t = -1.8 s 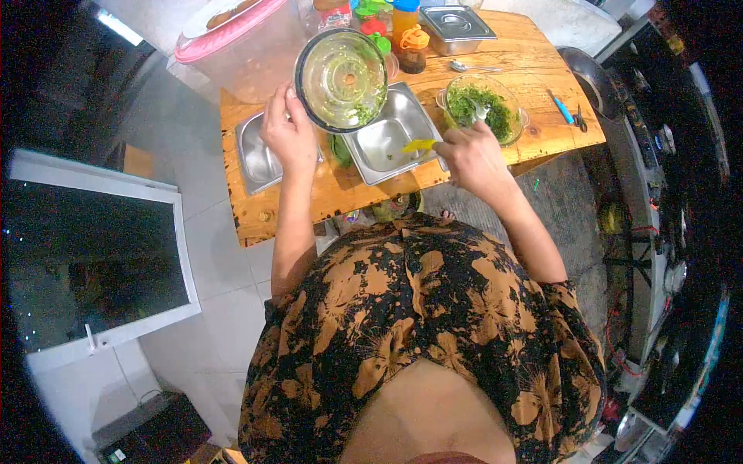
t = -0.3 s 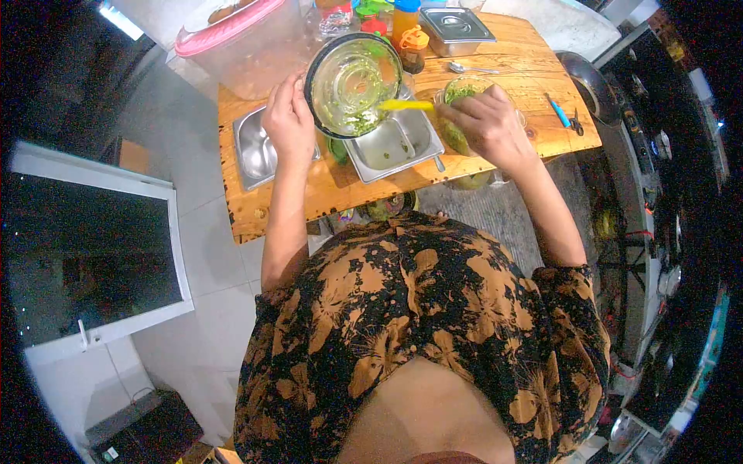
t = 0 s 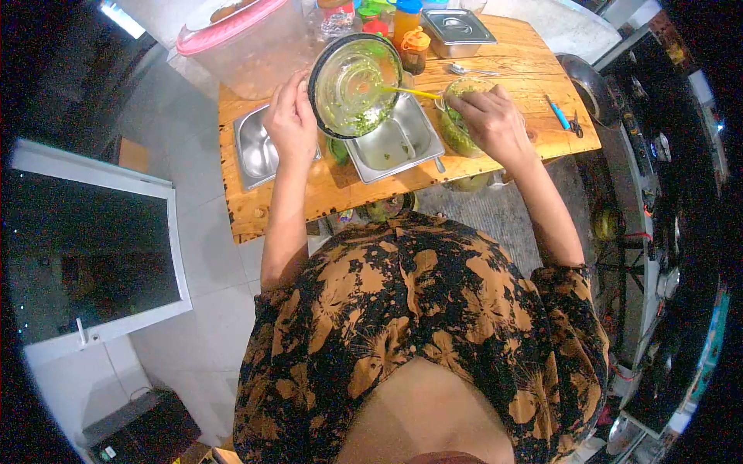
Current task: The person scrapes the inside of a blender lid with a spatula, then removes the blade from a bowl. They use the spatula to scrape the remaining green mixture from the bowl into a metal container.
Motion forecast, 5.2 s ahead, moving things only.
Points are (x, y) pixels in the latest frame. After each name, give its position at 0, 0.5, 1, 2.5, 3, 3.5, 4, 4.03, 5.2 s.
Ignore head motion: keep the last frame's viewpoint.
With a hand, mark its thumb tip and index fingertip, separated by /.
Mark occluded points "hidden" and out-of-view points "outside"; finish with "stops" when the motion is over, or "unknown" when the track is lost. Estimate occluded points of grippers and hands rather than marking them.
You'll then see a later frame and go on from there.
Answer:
clear round blender lid with black rim: (355, 86) (357, 82) (363, 82) (361, 81) (360, 81) (358, 82) (363, 84) (364, 84) (383, 96)
yellow spatula: (413, 93) (403, 106) (410, 116) (389, 121) (409, 117) (413, 122) (413, 121) (414, 117) (401, 140)
left hand: (300, 85)/(303, 69) (299, 83)/(300, 70) (302, 84)/(303, 70) (312, 77)/(310, 70) (307, 82)/(306, 72) (304, 84)/(302, 74) (314, 90)/(313, 73) (315, 91)/(314, 73) (334, 108)/(340, 90)
right hand: (469, 115)/(450, 94) (458, 124)/(441, 103) (461, 134)/(442, 110) (429, 154)/(415, 128) (448, 154)/(433, 128) (449, 156)/(436, 133) (446, 154)/(433, 131) (447, 150)/(435, 127) (439, 165)/(426, 146)

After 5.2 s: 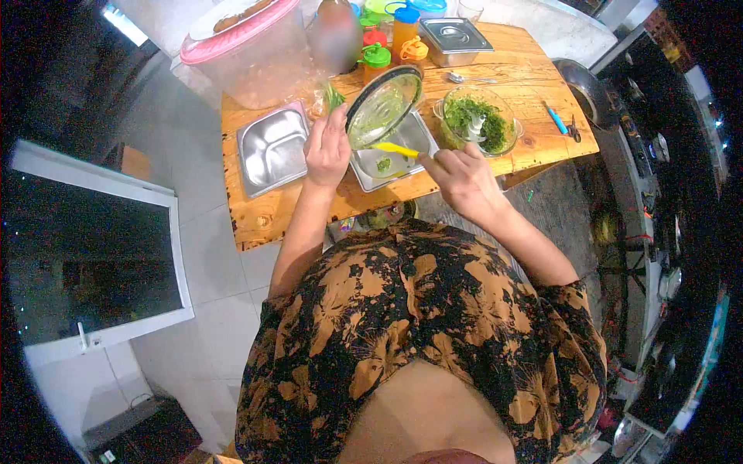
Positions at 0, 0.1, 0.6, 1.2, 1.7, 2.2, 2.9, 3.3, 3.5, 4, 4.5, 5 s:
clear round blender lid with black rim: (383, 107) (382, 106) (381, 103) (377, 97) (378, 96) (372, 93) (378, 92) (381, 93) (376, 94) (378, 92) stops
yellow spatula: (402, 150) (405, 140) (411, 150) (392, 149) (386, 130) (376, 138) (399, 125) (387, 131) (393, 130) (386, 136) (407, 129) (383, 125)
left hand: (336, 118)/(342, 101) (333, 117)/(337, 100) (326, 115)/(329, 98) (323, 111)/(325, 94) (330, 106)/(329, 93) (321, 103)/(320, 87) (327, 104)/(326, 87) (333, 106)/(332, 86) (328, 105)/(327, 86) (323, 101)/(323, 86) (321, 98)/(322, 83) (329, 101)/(329, 83)
right hand: (439, 173)/(426, 155) (446, 166)/(430, 146) (450, 173)/(432, 152) (433, 179)/(418, 155) (429, 165)/(419, 139) (415, 180)/(400, 149) (445, 161)/(432, 133) (426, 165)/(417, 143) (435, 168)/(420, 139) (425, 173)/(414, 149) (452, 164)/(436, 137) (420, 163)/(412, 142)

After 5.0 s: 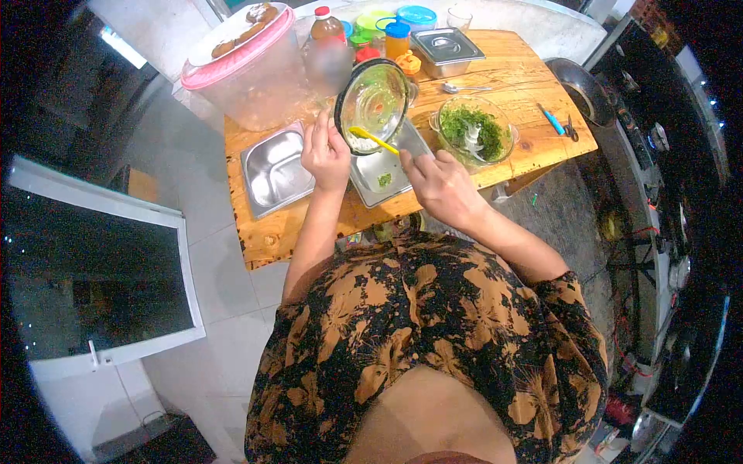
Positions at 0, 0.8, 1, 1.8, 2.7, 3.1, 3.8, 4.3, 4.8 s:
clear round blender lid with black rim: (373, 106) (374, 107) (376, 109) (352, 111) (353, 117) (360, 120) (381, 124) (388, 127) (380, 124)
yellow spatula: (380, 142) (384, 144) (381, 144) (419, 170) (420, 163) (407, 173) (420, 155) (409, 173) (441, 136)
left hand: (327, 121)/(326, 104) (335, 116)/(335, 101) (339, 121)/(339, 104) (306, 120)/(304, 107) (306, 111)/(303, 102) (310, 111)/(309, 101) (331, 133)/(337, 114) (341, 140)/(349, 123) (332, 137)/(333, 116)
right hand: (417, 176)/(408, 156) (416, 169)/(416, 161) (412, 168)/(412, 160) (449, 180)/(440, 169) (454, 187)/(438, 168) (451, 196)/(433, 178) (457, 178)/(451, 164) (452, 192)/(441, 173) (469, 160)/(468, 149)

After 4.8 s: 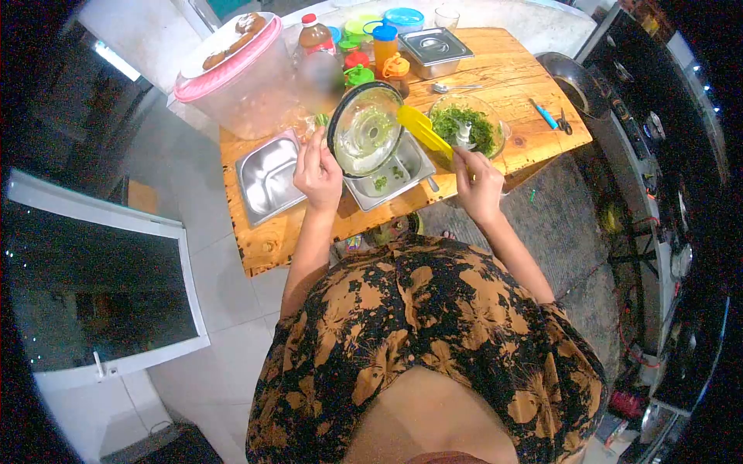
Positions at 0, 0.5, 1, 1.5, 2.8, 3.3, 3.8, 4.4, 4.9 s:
clear round blender lid with black rim: (367, 129) (358, 126) (360, 125) (357, 124) (339, 111) (340, 107) (345, 106) stops
yellow spatula: (430, 137) (408, 151) (405, 142) (412, 159) (403, 155) (420, 145) (412, 153) (408, 162) (400, 166)
left hand: (321, 144)/(320, 123) (312, 140)/(310, 125) (317, 137)/(317, 120) (312, 135)/(311, 120) (292, 125)/(290, 118) (290, 121)/(289, 113) (298, 121)/(294, 113) (300, 119)/(296, 112) (305, 124)/(302, 110)
right hand: (458, 159)/(457, 148) (443, 178)/(435, 160) (441, 176)/(429, 151) (452, 185)/(439, 166) (434, 172)/(433, 161) (450, 156)/(452, 150) (443, 161)/(443, 159) (438, 168)/(437, 171) (429, 171)/(426, 172)

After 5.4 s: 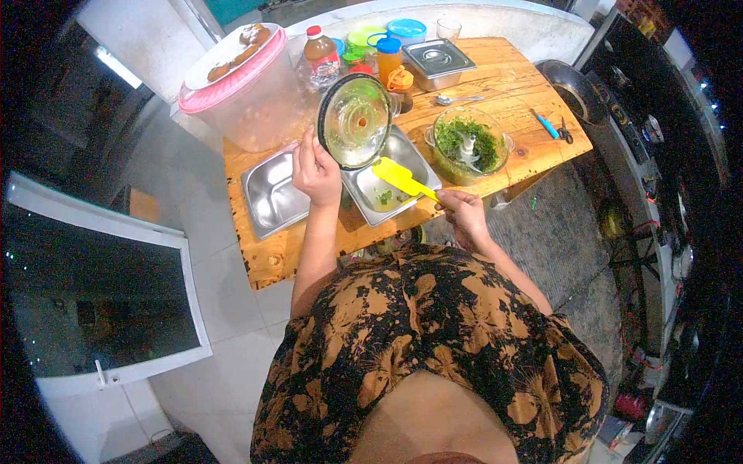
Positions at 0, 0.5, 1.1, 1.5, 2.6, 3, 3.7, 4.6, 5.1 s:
clear round blender lid with black rim: (354, 121) (340, 125) (353, 133) (353, 140) (357, 143) (358, 144) (353, 135) stops
yellow spatula: (410, 182) (409, 178) (402, 170) (429, 137) (426, 152) (422, 136) (410, 159) (391, 170) (416, 138)
left hand: (314, 137)/(310, 122) (291, 133)/(289, 125) (306, 146)/(305, 130) (301, 135)/(301, 124) stops
right hand: (440, 189)/(434, 191) (437, 187)/(431, 183) (442, 186)/(435, 173) (473, 154)/(453, 140) (468, 164)/(449, 151) (468, 159)/(448, 144) (453, 183)/(438, 166) (435, 195)/(421, 177) (464, 161)/(447, 146)

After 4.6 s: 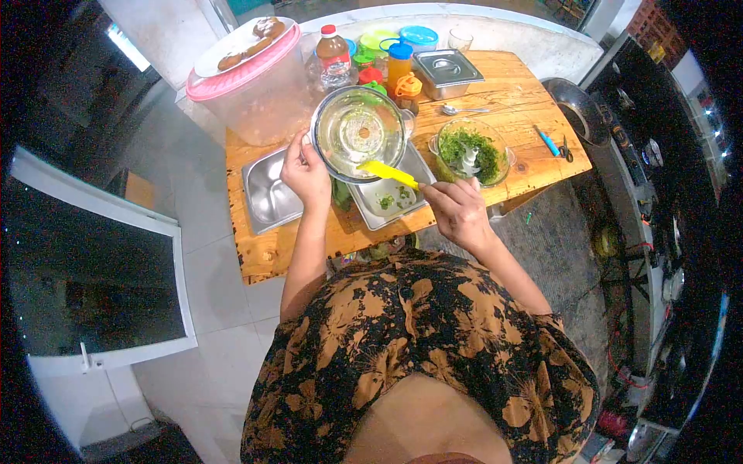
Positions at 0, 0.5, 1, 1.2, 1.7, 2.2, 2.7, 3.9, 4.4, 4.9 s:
clear round blender lid with black rim: (359, 135) (361, 138) (375, 148) (370, 147) (366, 143) (371, 147) (374, 147) (355, 148) (356, 147) (350, 146)
yellow spatula: (395, 174) (422, 145) (411, 118) (414, 119) (418, 148) (425, 135) (416, 169) (431, 144) (441, 140) (431, 159)
left hand: (307, 141)/(307, 126) (307, 135)/(308, 126) (325, 140)/(326, 126) (324, 140)/(324, 126) (325, 140)/(323, 124) (330, 144)/(332, 125) (328, 152)/(336, 131) (298, 147)/(300, 137) stops
right hand: (436, 202)/(424, 183) (467, 172)/(452, 155) (460, 141)/(438, 121) (461, 138)/(444, 123) (456, 174)/(442, 155) (465, 160)/(449, 140) (454, 187)/(441, 170) (468, 153)/(463, 147) (475, 150)/(472, 144) (465, 171)/(461, 161)

